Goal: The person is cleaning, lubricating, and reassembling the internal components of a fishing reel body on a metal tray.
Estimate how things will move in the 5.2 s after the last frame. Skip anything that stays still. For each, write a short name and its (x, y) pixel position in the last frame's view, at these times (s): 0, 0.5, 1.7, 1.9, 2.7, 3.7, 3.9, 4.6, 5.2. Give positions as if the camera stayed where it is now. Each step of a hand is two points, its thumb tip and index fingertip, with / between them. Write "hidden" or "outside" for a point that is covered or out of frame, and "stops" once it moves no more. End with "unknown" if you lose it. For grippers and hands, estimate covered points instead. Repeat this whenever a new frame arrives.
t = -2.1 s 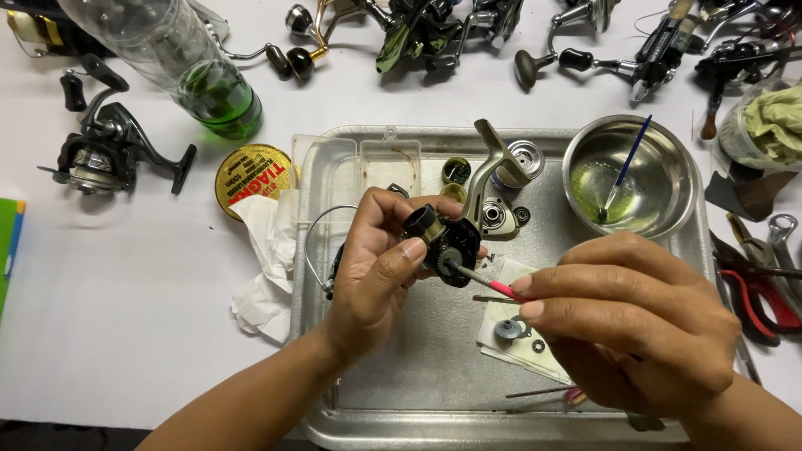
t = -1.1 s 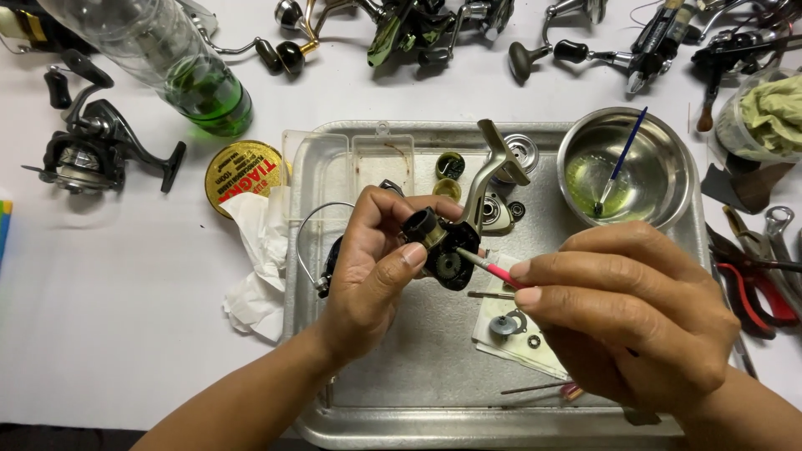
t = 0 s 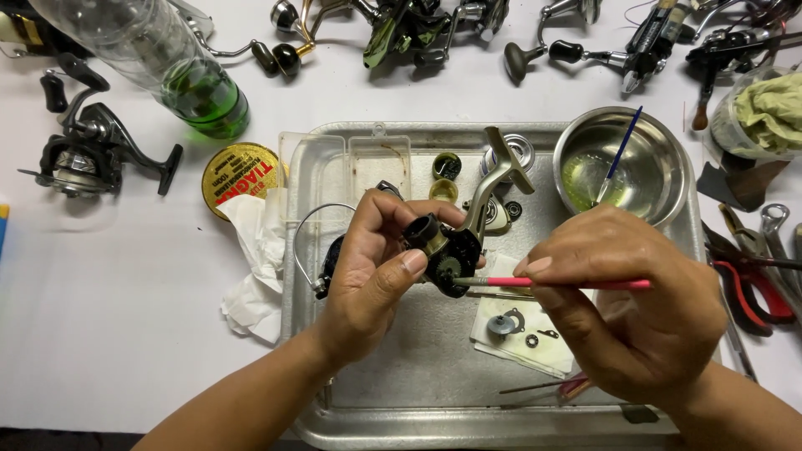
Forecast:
black reel body with silver foot: (454, 248) (454, 250) (458, 255) (458, 257) (457, 254) (457, 252) (455, 250) (430, 233) (317, 203)
pink-handled brush: (551, 282) (562, 290) (511, 296) (517, 298) (520, 305) (565, 298) (618, 269) (745, 231) (476, 88)
left hand: (419, 257)/(413, 233) (422, 260)/(413, 235) (425, 261)/(421, 237) (425, 262)/(420, 241) (424, 257)/(420, 234) (415, 253)/(418, 231) (414, 239)/(413, 226) (388, 258)/(385, 211) (298, 246)/(257, 209)
right hand: (543, 283)/(541, 268) (551, 281)/(550, 278) (520, 315)/(514, 300) (540, 322)/(530, 305) (538, 336)/(540, 316) (570, 298)/(568, 294) (663, 291)/(662, 260) outside (470, 70)/(456, 72)

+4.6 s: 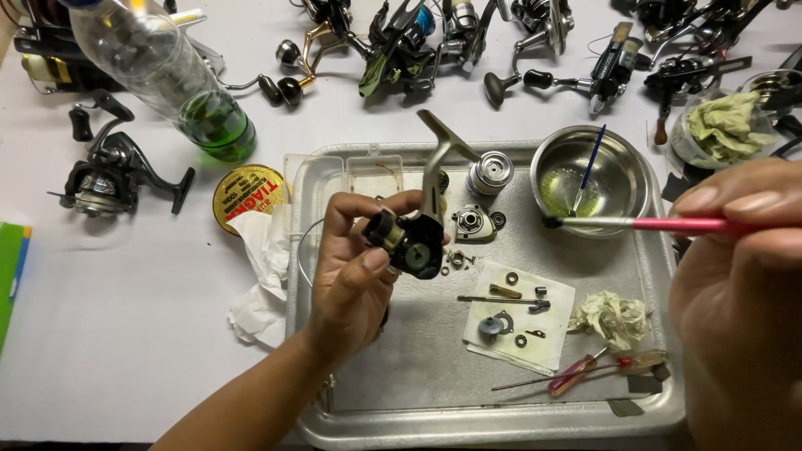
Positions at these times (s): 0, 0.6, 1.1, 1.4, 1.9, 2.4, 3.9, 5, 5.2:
black reel body with silver foot: (420, 234) (337, 201) (356, 220) (360, 215) (359, 213) (361, 210) (415, 364) stops
pink-handled brush: (683, 224) (457, 112) (396, 127) (384, 127) (397, 155) stops
brass pinion gear shaft: (505, 292) (505, 292) (505, 292) (505, 292) (505, 292) (505, 292) (501, 294) (543, 253) (549, 239)
left hand: (383, 257)/(380, 217) (306, 245)/(271, 215) (327, 264)/(290, 235) (331, 255)/(295, 230) (339, 253)/(305, 225) (340, 242)/(315, 215) (401, 371)/(410, 344) (420, 403)/(411, 342) (419, 407)/(410, 342)
right hand: (770, 218)/(738, 209) (449, 98)/(438, 99) (385, 142)/(385, 124) (388, 141)/(390, 135) (374, 148)/(386, 134) (594, 135)/(556, 160) (506, 297)/(517, 288) (551, 275)/(557, 249) (562, 247)/(559, 232)

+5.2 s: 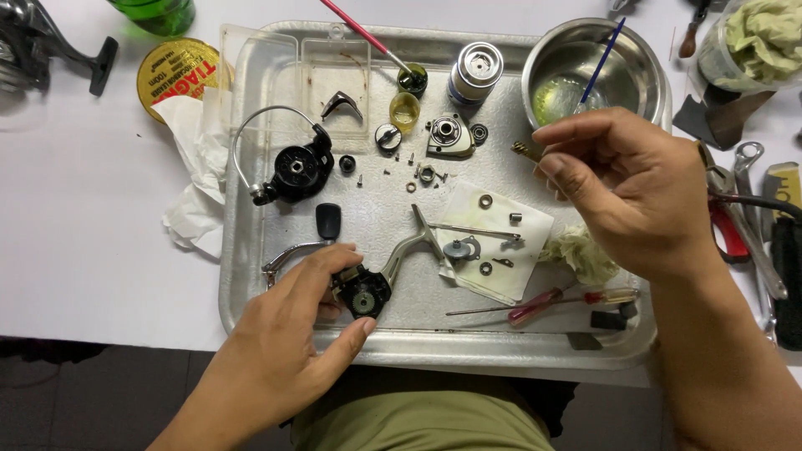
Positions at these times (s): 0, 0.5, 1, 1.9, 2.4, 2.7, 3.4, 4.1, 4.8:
pink-handled brush: (366, 36) (366, 36) (366, 36) (366, 36) (366, 36) (366, 36) (366, 36) (354, 28) outside
brass pinion gear shaft: (530, 153) (527, 168) (483, 201) (464, 199) (467, 204) (472, 202) (458, 198) stops
left hand: (363, 325)/(359, 258) (361, 301)/(356, 266) (459, 216)/(456, 194) (454, 218)/(451, 204) (466, 227)/(458, 209) (462, 221)/(457, 203) (445, 210)/(442, 200) stops
right hand: (543, 160)/(543, 142) (528, 183)/(550, 168) (486, 225)/(508, 217) (472, 207)/(479, 194) (472, 223)/(484, 208) (479, 222)/(498, 207) (497, 115)/(498, 107) (360, 29)/(364, 6) outside

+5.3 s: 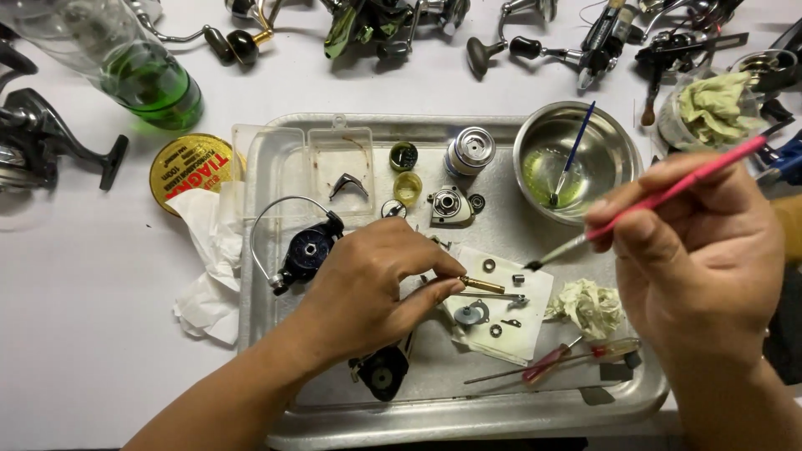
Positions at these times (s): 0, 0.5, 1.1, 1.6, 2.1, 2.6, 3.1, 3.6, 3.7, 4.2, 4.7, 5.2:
pink-handled brush: (645, 204) (598, 290) (578, 315) (580, 307) (577, 312) (570, 335) (586, 314) (582, 309) (578, 307) (581, 301) (617, 308) (581, 317)
brass pinion gear shaft: (484, 286) (485, 287) (487, 285) (487, 286) (486, 286) (487, 285) (487, 292) (487, 297) (485, 299) (491, 303) (487, 299) (479, 292)
left hand: (462, 288)/(458, 278) (470, 292)/(461, 287) (468, 291)/(459, 285) (469, 293)/(463, 288) (470, 292)/(462, 287) (470, 290)/(459, 284) (472, 295)/(465, 290) (474, 301)/(468, 290) (472, 300)/(469, 290) (473, 296)/(472, 293) (476, 295)/(465, 289) (467, 283)/(448, 285)
right hand: (634, 226)/(644, 192) (566, 294)/(614, 280) (534, 313)/(580, 307) (542, 305)/(581, 299) (540, 309)/(577, 304) (527, 331)/(570, 328) (547, 312)/(584, 304) (547, 307)/(592, 301) (540, 308)/(587, 296) (542, 298)/(587, 289) (584, 299)/(632, 298) (538, 319)/(586, 308)

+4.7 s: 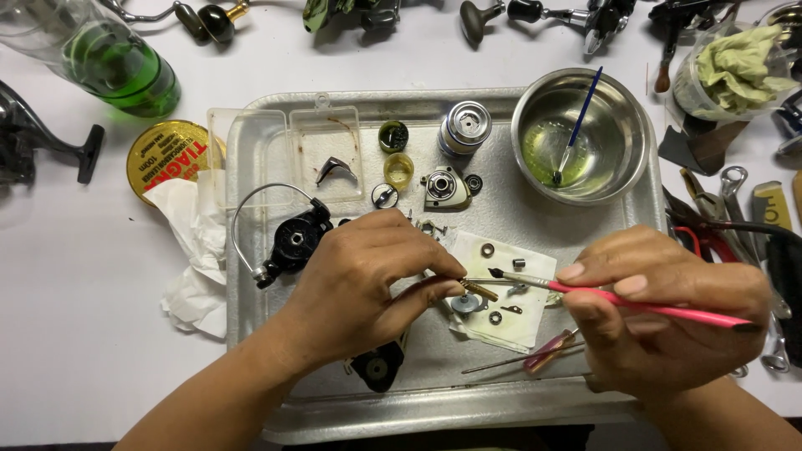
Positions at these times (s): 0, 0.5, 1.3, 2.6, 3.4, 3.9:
pink-handled brush: (619, 299) (579, 308) (566, 302) (566, 205) (441, 131) (435, 125)
brass pinion gear shaft: (479, 289) (471, 282) (472, 289) (421, 204) (364, 166) (366, 168)
left hand: (466, 285)/(455, 278) (458, 273)/(438, 275) (459, 276)/(437, 283) (386, 205)/(377, 223) (333, 178)/(334, 196) (336, 177)/(336, 201)
right hand: (584, 288)/(636, 287) (534, 310)/(585, 298) (522, 307)/(571, 293) (547, 201)/(552, 200) (413, 135)/(411, 130) (417, 125)/(429, 113)

